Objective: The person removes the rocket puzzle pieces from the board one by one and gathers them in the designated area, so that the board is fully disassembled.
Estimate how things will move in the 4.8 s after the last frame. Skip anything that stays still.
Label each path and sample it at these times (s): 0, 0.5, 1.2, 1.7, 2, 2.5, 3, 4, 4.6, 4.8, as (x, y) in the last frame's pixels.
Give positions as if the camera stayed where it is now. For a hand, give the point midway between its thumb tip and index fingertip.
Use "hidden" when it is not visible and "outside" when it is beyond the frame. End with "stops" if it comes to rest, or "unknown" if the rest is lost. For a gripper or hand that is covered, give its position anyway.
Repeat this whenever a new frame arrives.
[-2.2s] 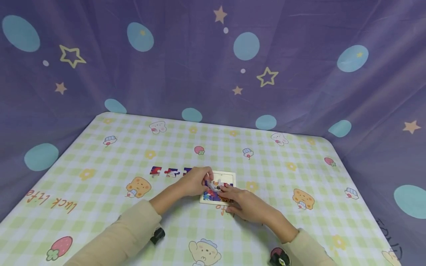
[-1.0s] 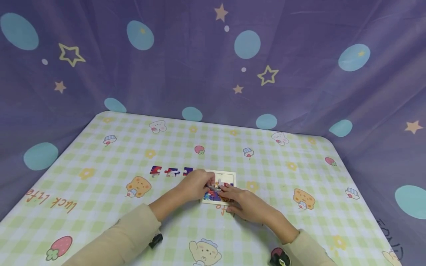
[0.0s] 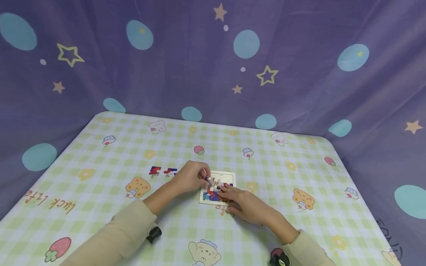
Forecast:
white and purple puzzle piece: (210, 180) (199, 175) (172, 175) (150, 180) (151, 181) (152, 183) (151, 184) hidden (149, 184) (149, 184)
left hand: (204, 182) (193, 171) (164, 171) (142, 179) (142, 180) (143, 183) (143, 183) (170, 172) (208, 185) (211, 187)

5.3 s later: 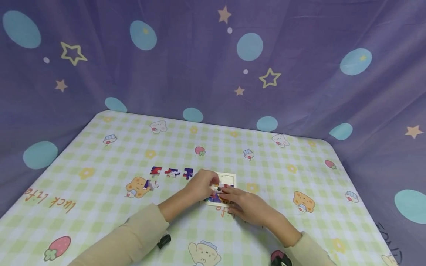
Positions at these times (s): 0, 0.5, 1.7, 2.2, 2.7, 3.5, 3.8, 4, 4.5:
white and orange puzzle piece: (218, 187) (218, 188) (218, 189) (215, 189) (200, 195) (169, 191) (169, 187) stops
left hand: (212, 189) (213, 187) (216, 182) (210, 183) (194, 188) (164, 186) (163, 183) stops

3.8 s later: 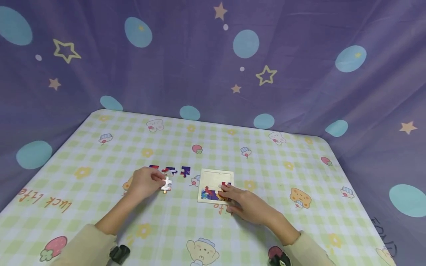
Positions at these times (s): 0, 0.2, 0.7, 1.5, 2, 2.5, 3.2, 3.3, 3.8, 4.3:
left hand: (160, 182) (160, 182) (161, 181) (168, 177) (189, 178) (210, 183) (217, 186) (218, 185) stops

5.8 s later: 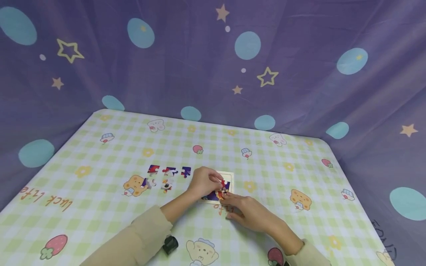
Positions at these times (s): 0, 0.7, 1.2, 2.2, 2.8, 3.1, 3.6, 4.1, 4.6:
red and navy puzzle piece: (225, 185) (204, 187) (187, 186) stops
left hand: (217, 184) (197, 185) (180, 183) (179, 181) (201, 190) stops

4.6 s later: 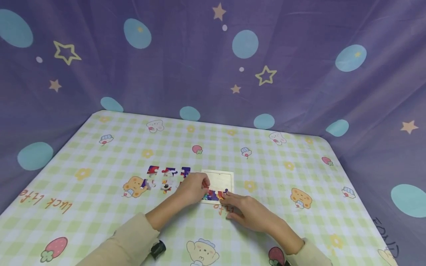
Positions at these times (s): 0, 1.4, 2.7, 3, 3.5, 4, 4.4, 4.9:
teal, red and blue puzzle piece: (207, 195) (172, 196) (141, 199) stops
left hand: (204, 189) (167, 193) (134, 196) (134, 197) (142, 187) (174, 182) (197, 189) (208, 194)

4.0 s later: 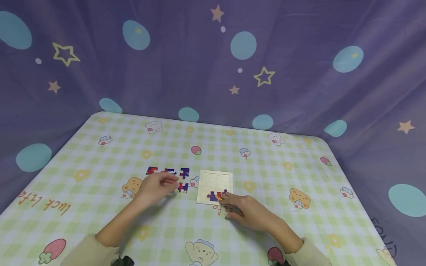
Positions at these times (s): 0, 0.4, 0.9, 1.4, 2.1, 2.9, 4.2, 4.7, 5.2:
purple and orange puzzle piece: (214, 196) (214, 196) (214, 196) (216, 196) (216, 196) (216, 195) (176, 199) (162, 204) (163, 202)
left hand: (173, 183) (196, 189) (207, 195) (209, 193) (209, 193) (207, 192) (168, 195) (154, 200) (155, 198)

